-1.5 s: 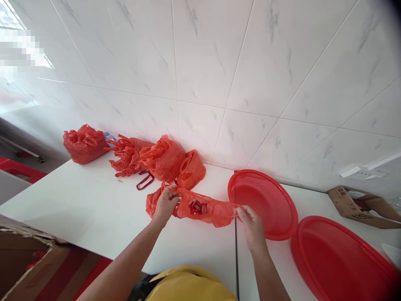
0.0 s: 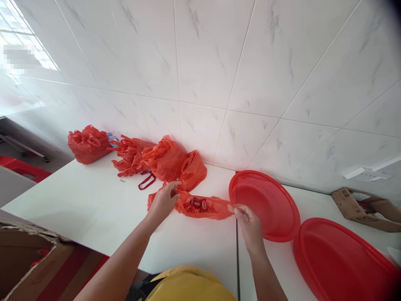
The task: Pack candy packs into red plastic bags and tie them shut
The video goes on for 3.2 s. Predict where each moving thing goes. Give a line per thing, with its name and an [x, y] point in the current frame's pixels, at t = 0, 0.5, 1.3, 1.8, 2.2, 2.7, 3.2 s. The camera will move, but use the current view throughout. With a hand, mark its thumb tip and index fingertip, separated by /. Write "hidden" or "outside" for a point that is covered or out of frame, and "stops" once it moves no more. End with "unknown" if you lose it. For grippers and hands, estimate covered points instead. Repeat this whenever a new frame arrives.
red plastic bag with candy: [202, 207] [209, 224] [208, 237] [209, 242] [206, 232] [208, 235] [206, 231]
left hand: [178, 194]/[181, 184] [184, 196]/[193, 187] [203, 220]/[210, 215] [211, 230]/[213, 223] [201, 213]/[201, 214] [203, 221]/[203, 221] [180, 232]/[181, 228]
right hand: [236, 209]/[235, 211] [244, 198]/[238, 202] [209, 207]/[211, 220] [211, 210]/[212, 220] [214, 213]/[205, 218] [212, 216]/[207, 212] [226, 221]/[225, 219]

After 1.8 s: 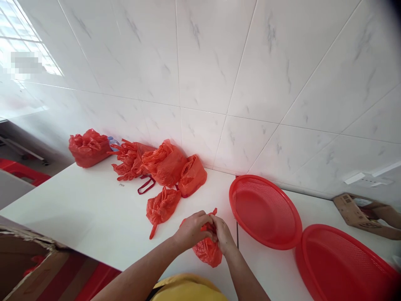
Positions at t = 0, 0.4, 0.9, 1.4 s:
red plastic bag with candy: [209, 249] [206, 239] [208, 242] [206, 238]
left hand: [210, 236]/[213, 229] [200, 219]/[201, 220] [203, 227]/[203, 227] [180, 238]/[181, 234]
right hand: [210, 215]/[212, 226] [214, 219]/[205, 224] [212, 222]/[207, 218] [226, 227]/[225, 225]

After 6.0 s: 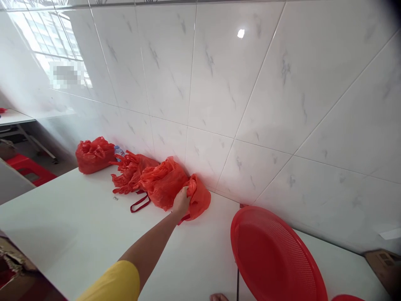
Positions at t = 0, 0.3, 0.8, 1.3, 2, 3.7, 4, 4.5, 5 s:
thin red plastic bag: hidden [184, 190] [203, 271] [200, 284] [198, 282] outside [198, 282] [197, 278] [196, 278]
large red mesh basket: [347, 298] [347, 298] [347, 298] [347, 298] [347, 298] [347, 298] [347, 298] [347, 298] outside

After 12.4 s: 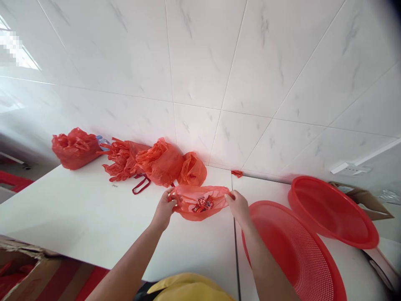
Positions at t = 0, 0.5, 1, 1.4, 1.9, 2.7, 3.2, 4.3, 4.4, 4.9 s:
thin red plastic bag: [200, 202] [200, 212] [202, 215] [199, 222] [205, 237] [203, 233] [204, 231] [201, 229] [204, 229] [175, 235]
left hand: [180, 202]/[176, 188] [169, 195]/[170, 188] [176, 203]/[183, 191] [180, 206]/[186, 207] [204, 223]/[209, 215] [200, 211]/[200, 214] [205, 216]/[200, 217] [183, 221]/[187, 213] [191, 225]/[194, 212] [161, 230]/[170, 225]
right hand: [226, 196]/[230, 202] [235, 206]/[239, 211] [235, 197]/[234, 198] [222, 201]/[214, 206] [209, 206]/[207, 219] [209, 217]/[207, 216] [211, 213]/[212, 217] [224, 223]/[224, 219] [225, 225]/[224, 224] [223, 237]/[224, 237]

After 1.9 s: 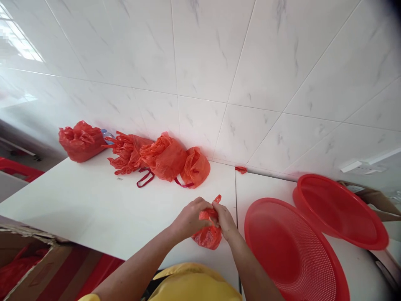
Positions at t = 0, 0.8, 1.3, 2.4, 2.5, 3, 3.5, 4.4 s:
thin red plastic bag: [209, 232] [207, 228] [207, 226] [204, 223] [207, 223] [178, 228] outside hidden
left hand: [208, 219]/[213, 211] [204, 207]/[203, 209] [208, 211]/[204, 212] [187, 216]/[190, 208] [194, 219]/[197, 207] [165, 223]/[173, 219] outside unknown
right hand: [213, 202]/[210, 215] [212, 213]/[211, 211] [214, 208]/[215, 212] [227, 219]/[227, 215] [228, 221]/[227, 219] [226, 232]/[226, 232] [226, 233]/[227, 231] [225, 229]/[226, 230]

